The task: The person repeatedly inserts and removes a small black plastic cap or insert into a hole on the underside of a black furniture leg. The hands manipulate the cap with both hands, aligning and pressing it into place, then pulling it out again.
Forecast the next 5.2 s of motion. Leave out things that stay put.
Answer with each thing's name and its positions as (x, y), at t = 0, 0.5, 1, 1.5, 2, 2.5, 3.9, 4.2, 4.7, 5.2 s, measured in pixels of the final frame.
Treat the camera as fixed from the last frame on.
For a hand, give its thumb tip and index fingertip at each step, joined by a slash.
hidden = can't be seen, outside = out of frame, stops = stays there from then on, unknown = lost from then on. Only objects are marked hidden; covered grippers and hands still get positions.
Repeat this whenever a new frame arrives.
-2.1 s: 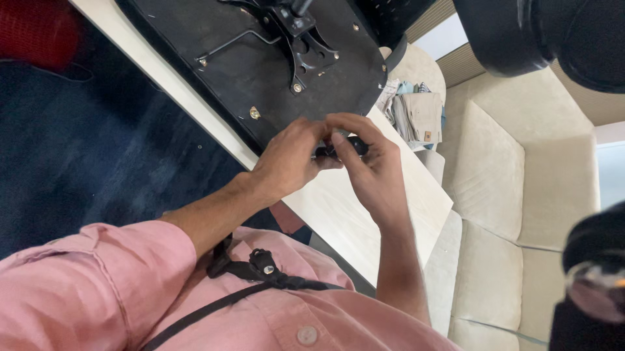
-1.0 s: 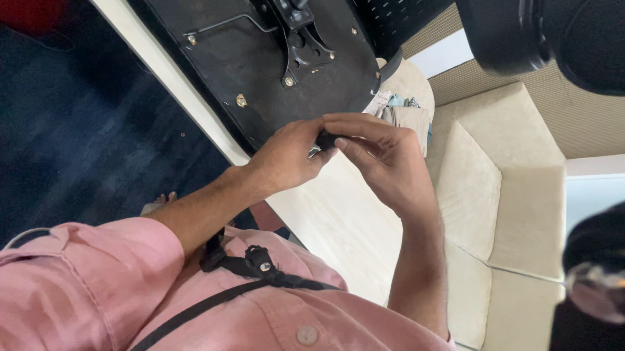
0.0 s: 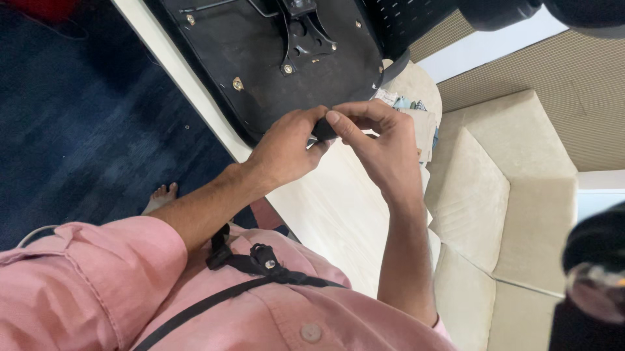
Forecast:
left hand: (329, 142)/(330, 125) (328, 142)/(330, 119) (330, 144)/(333, 123) (334, 146)/(335, 125) (331, 144)/(334, 122) (331, 142)/(328, 100) (344, 154)/(337, 118) (336, 143)/(335, 116) (332, 138)/(333, 117) (337, 139)/(328, 120)
right hand: (333, 121)/(335, 115) (331, 133)/(329, 109) (328, 130)/(330, 112) (333, 120)/(335, 118) (328, 130)/(335, 112) (334, 132)/(330, 110) (340, 125)/(344, 115) (344, 126)/(345, 110) (339, 129)/(341, 107) (340, 111)/(353, 109)

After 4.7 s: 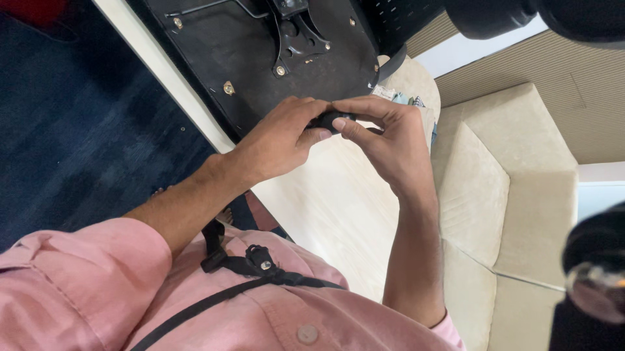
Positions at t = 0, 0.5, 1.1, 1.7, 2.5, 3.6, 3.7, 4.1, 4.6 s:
black-handled screwdriver: (326, 120) (323, 119) (321, 116) (317, 117) (323, 109) stops
left hand: (328, 135)/(330, 114) (333, 136)/(324, 117) (337, 139)/(314, 108) (328, 139)/(312, 110) (327, 128)/(318, 100) (324, 130)/(318, 109) stops
right hand: (335, 125)/(337, 103) (336, 107)/(350, 105) (329, 105)/(335, 93) (323, 108)/(329, 92) (337, 107)/(339, 83) (330, 104)/(338, 86) stops

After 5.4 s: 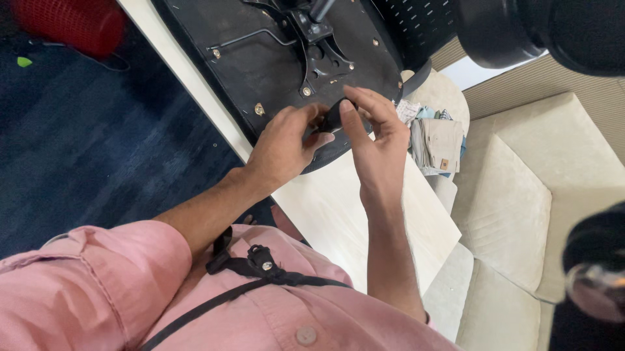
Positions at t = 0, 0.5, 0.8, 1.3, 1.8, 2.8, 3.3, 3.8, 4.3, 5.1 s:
black-handled screwdriver: (332, 117) (330, 117) (327, 112) (325, 119) (326, 122) (329, 128) (330, 127) (330, 125) (324, 129) (320, 122)
right hand: (345, 108)/(346, 91) (343, 113)/(342, 92) (340, 114)/(343, 86) (322, 115)/(334, 99) (322, 121)/(331, 105) (333, 121)/(340, 104) (338, 125)/(338, 103) (338, 125)/(337, 107) (331, 125)/(334, 111) (326, 125)/(329, 100)

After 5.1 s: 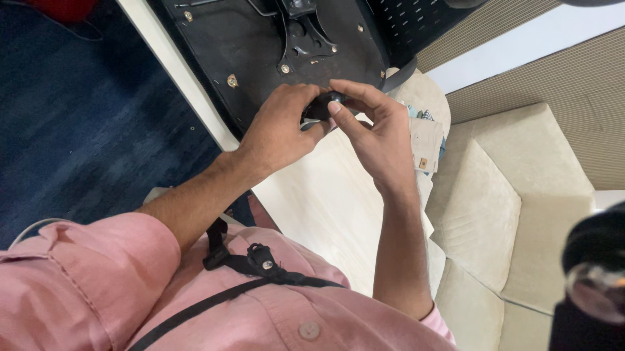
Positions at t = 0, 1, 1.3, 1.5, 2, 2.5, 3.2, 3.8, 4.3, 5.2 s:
left hand: (332, 124)/(325, 106) (328, 127)/(319, 96) (336, 133)/(329, 100) (337, 130)/(323, 98) (338, 132)/(329, 109) (340, 129)/(335, 97) (346, 130)/(339, 91) (345, 133)/(332, 101) (343, 129)/(335, 108) (342, 128)/(336, 103)
right hand: (328, 108)/(332, 83) (323, 110)/(329, 91) (329, 108)/(333, 90) (328, 100)/(330, 85) (333, 107)/(335, 93) (341, 104)/(341, 92) (341, 106)/(342, 91) (340, 108)/(343, 93) (342, 106)/(347, 91) (342, 88)/(348, 97)

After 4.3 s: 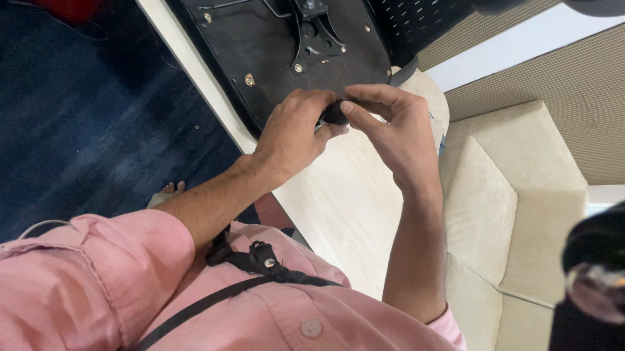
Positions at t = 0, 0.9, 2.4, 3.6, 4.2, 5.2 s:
left hand: (346, 129)/(338, 108) (346, 129)/(339, 103) (350, 130)/(335, 115) (285, 140)/(289, 145) (291, 139)/(285, 152) (283, 142)/(290, 144)
right hand: (346, 107)/(351, 91) (347, 89)/(352, 97) (342, 112)/(347, 90) (344, 116)/(346, 92) (348, 112)/(355, 101) (340, 124)/(333, 99)

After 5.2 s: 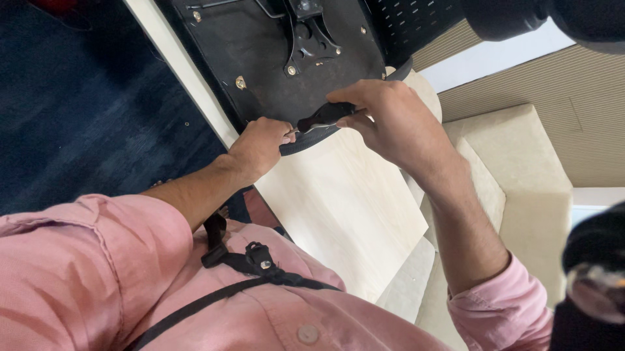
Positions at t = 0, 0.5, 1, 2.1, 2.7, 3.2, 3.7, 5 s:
black-handled screwdriver: (324, 115) (315, 117) (316, 123) (316, 116) (314, 121) (316, 122) (305, 122) (301, 125)
right hand: (339, 122)/(332, 98) (323, 114)/(330, 111) (310, 100)/(328, 111) (310, 124)/(312, 114) (310, 136)/(304, 117) (320, 136)/(310, 119) (312, 113)/(330, 122) (303, 119)/(311, 118)

